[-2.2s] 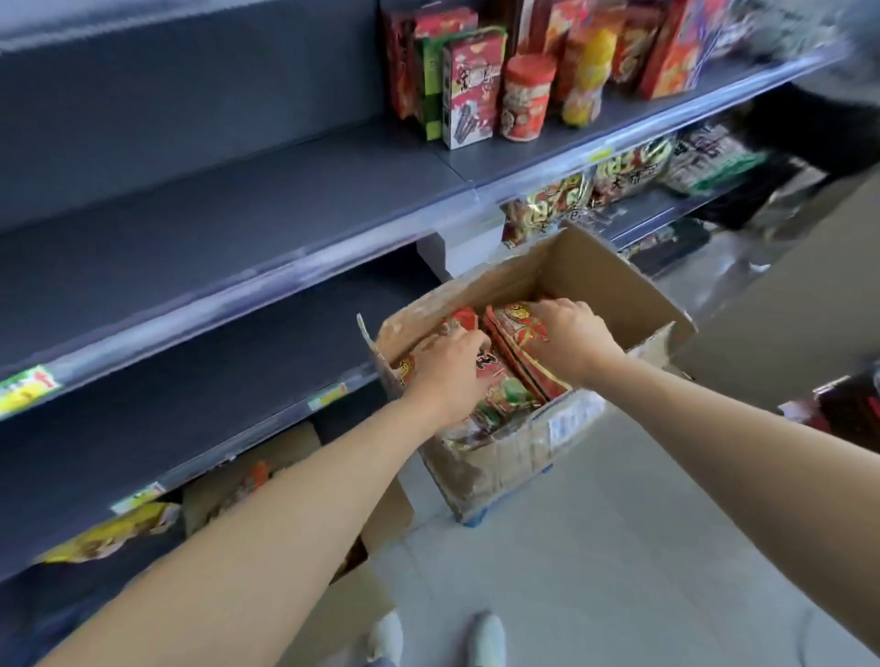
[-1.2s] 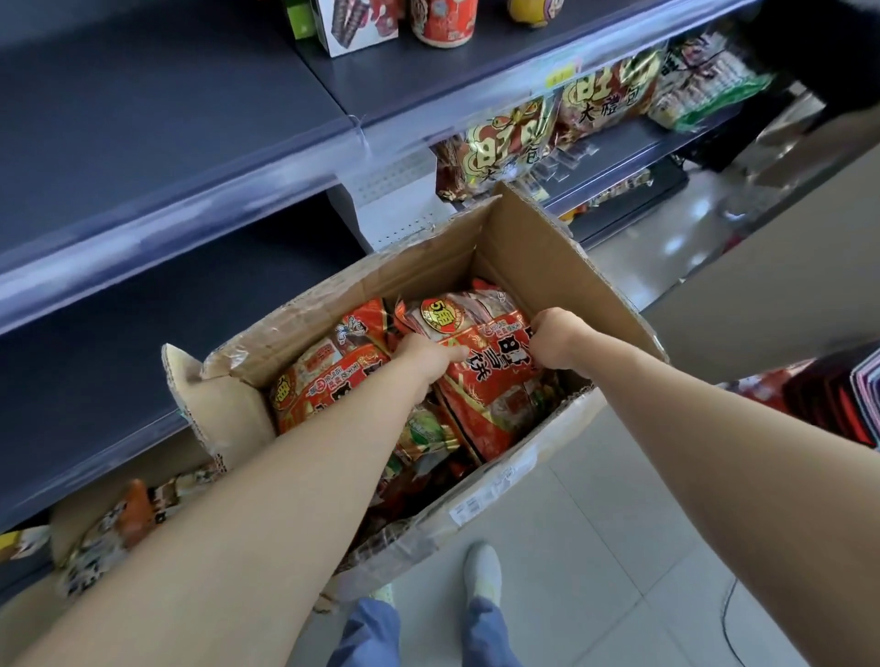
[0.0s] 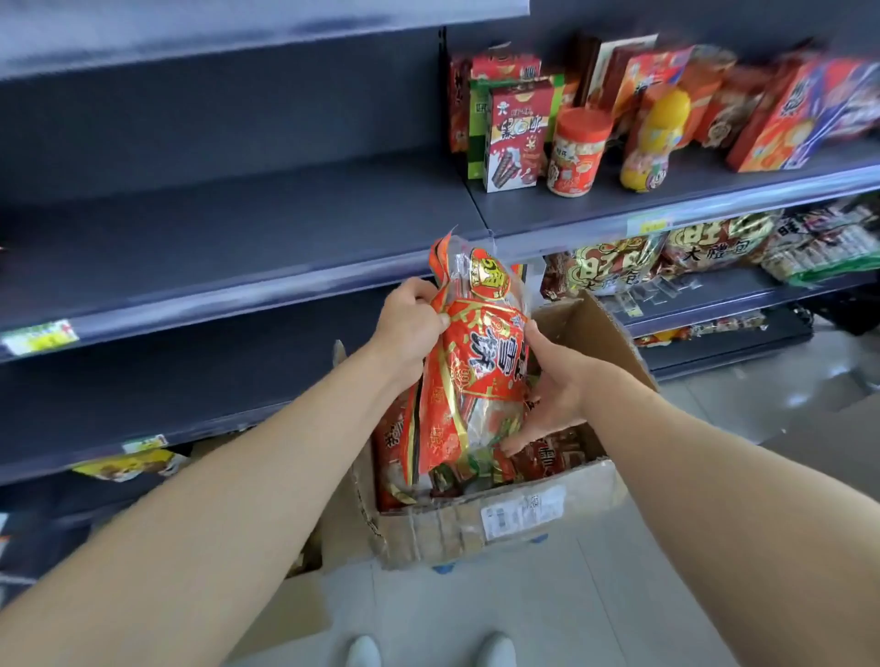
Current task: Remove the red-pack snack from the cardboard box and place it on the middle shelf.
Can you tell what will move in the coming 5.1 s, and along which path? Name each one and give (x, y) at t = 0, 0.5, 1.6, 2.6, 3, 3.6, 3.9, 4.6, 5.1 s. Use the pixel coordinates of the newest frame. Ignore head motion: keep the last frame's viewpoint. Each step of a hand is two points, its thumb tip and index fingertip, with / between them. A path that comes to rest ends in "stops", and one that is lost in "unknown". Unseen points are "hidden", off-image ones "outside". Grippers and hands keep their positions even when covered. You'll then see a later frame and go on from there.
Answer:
red rice cracker pack: (470, 360) (300, 279) (100, 213) (99, 159) (87, 165) (101, 186) stops
red rice cracker pack: (401, 447) (401, 447) (401, 447) (401, 447) (401, 447) (401, 447) (401, 447) (433, 434) (457, 430)
left hand: (445, 316)/(450, 295) (211, 268)/(204, 241) outside (8, 209)/outside (7, 227)/(6, 213) (270, 308)/(288, 296) (451, 387)/(457, 376) (426, 420)/(415, 377) (440, 418)/(418, 374)
right hand: (512, 320)/(503, 383) (308, 266)/(316, 329) (93, 213)/(82, 181) (104, 196)/(83, 146) (112, 217)/(114, 199) (325, 305)/(331, 282) (502, 387)/(500, 370) (484, 464)/(493, 463) (531, 401)/(534, 390)

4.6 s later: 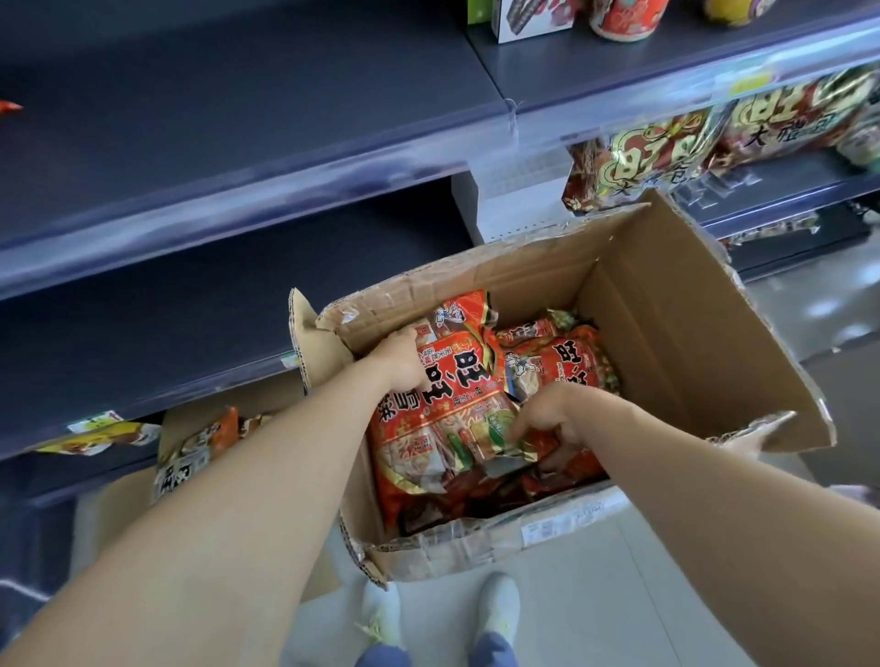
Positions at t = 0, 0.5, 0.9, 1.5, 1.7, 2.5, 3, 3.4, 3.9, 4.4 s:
red rice cracker pack: (443, 406) (474, 399) (480, 403) (497, 381) (511, 353) outside outside outside outside outside
left hand: (432, 386)/(412, 328) (450, 382)/(415, 324) (460, 389)/(406, 348) (479, 368)/(432, 342) (461, 340)/(425, 321) outside outside outside outside outside
right hand: (513, 441)/(522, 435) (572, 354)/(573, 337) (532, 363)/(539, 370) (531, 357)/(562, 371) (554, 356)/(586, 359) outside outside outside outside outside

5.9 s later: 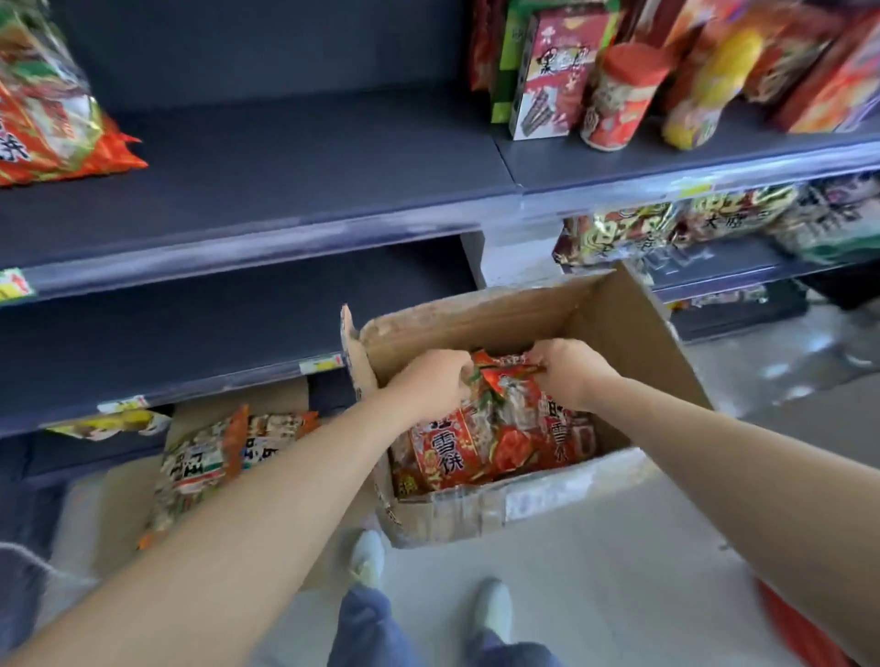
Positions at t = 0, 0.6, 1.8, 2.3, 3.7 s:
red rice cracker pack: (547, 419) (550, 421) (496, 269) (241, 128) (205, 79)
left hand: (469, 383)/(473, 373) (530, 392)/(502, 396) (385, 210)/(384, 211) (168, 165)/(83, 80) (156, 119)/(119, 89)
right hand: (543, 374)/(533, 361) (577, 411)/(577, 395) (542, 295)/(552, 272) (315, 127)/(330, 100) (263, 113)/(287, 68)

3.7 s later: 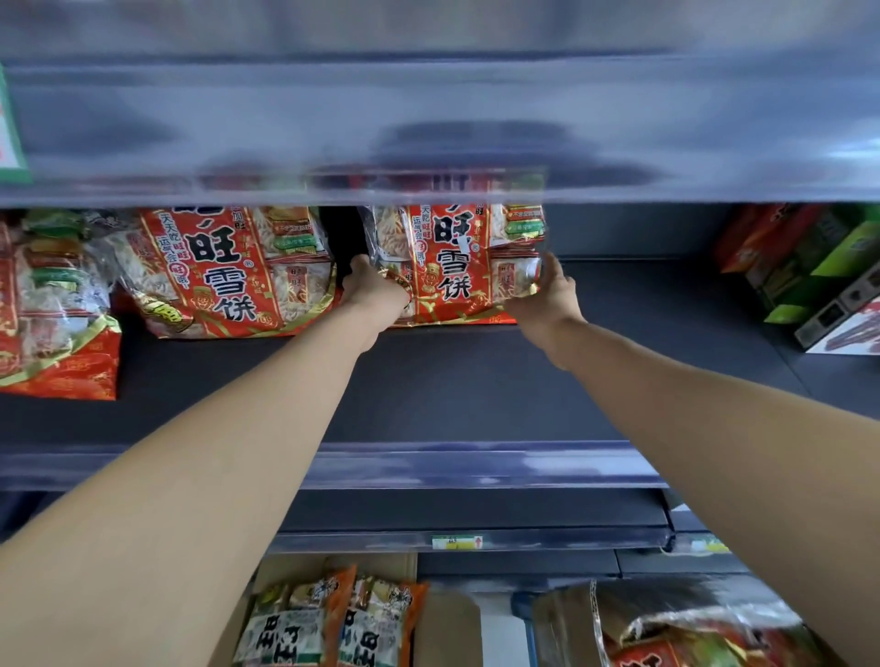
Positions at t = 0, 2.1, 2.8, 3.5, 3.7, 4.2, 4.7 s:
red rice cracker pack: (454, 259) (494, 299) (494, 299) hidden hidden hidden hidden
red rice cracker pack: (674, 649) outside outside (494, 334) (457, 311) (441, 294) (445, 299)
left hand: (393, 295)/(360, 258) outside outside/(865, 637) (414, 369)/(354, 301) (382, 327)/(335, 276) (385, 318)/(336, 254) (368, 330)/(358, 293)
right hand: (506, 297)/(538, 250) outside outside (599, 354)/(599, 292) (545, 338)/(558, 275) (498, 323)/(528, 260) (519, 336)/(532, 282)

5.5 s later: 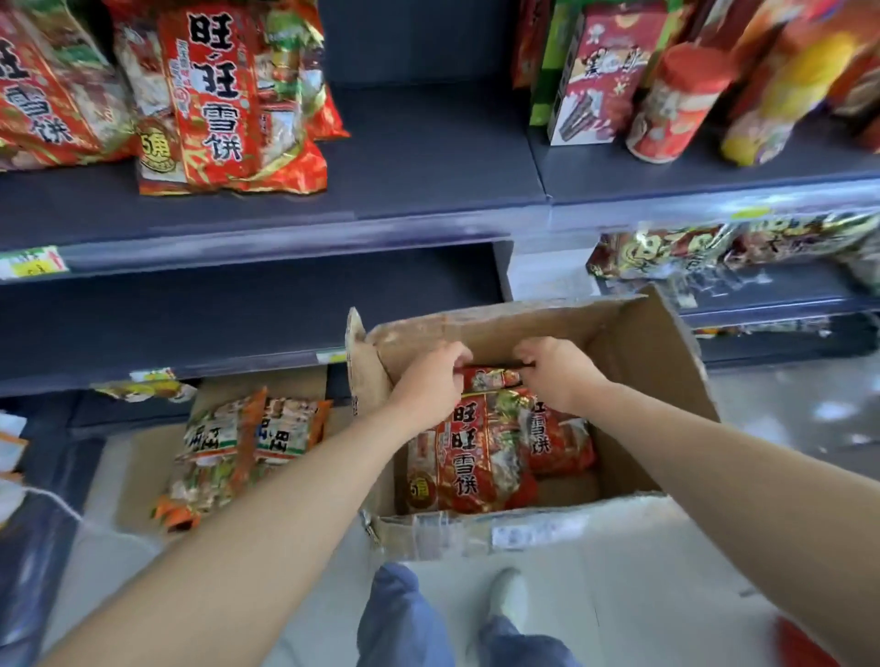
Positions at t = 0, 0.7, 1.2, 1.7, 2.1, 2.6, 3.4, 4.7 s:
red rice cracker pack: (467, 451) (468, 457) (479, 451) (509, 398) (517, 259) (447, 99) (419, 31) (425, 49)
left hand: (460, 371)/(474, 355) (441, 451)/(425, 434) (451, 449)/(442, 436) (460, 412)/(436, 385) (438, 283)/(418, 240) (356, 121)/(338, 88) (359, 53)/(345, 15) (488, 309)/(510, 301)
right hand: (526, 366)/(515, 354) (494, 445)/(516, 426) (507, 450)/(522, 430) (560, 381)/(557, 377) (594, 267)/(602, 247) (513, 114)/(545, 80) (482, 34)/(496, 7) (553, 310)/(540, 300)

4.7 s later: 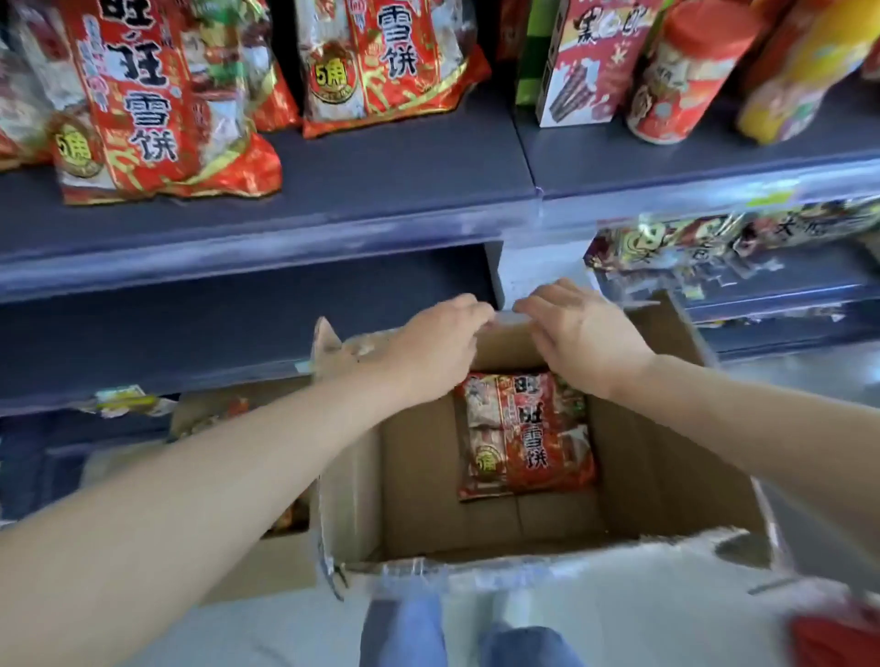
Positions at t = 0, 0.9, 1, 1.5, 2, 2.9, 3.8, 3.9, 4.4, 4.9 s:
red rice cracker pack: (527, 433) (526, 431) (527, 430) (511, 427) (525, 441) (411, 141) (376, 40) (375, 37) (375, 35) (357, 18)
left hand: (470, 328)/(496, 316) (497, 432)/(486, 420) (505, 431)/(490, 424) (485, 432)/(465, 415) (490, 443)/(450, 405) (345, 158)/(298, 113) (315, 48)/(299, 13) (310, 42)/(289, 4) (327, 53)/outside (293, 109)/(272, 37)
right hand: (546, 325)/(531, 313) (545, 446)/(564, 424) (544, 442)/(562, 422) (550, 434)/(545, 418) (558, 438)/(579, 386) (470, 144)/(542, 55) (422, 55)/(483, 12) (420, 47)/(480, 3) (424, 113)/(487, 24) (473, 145)/(463, 85)

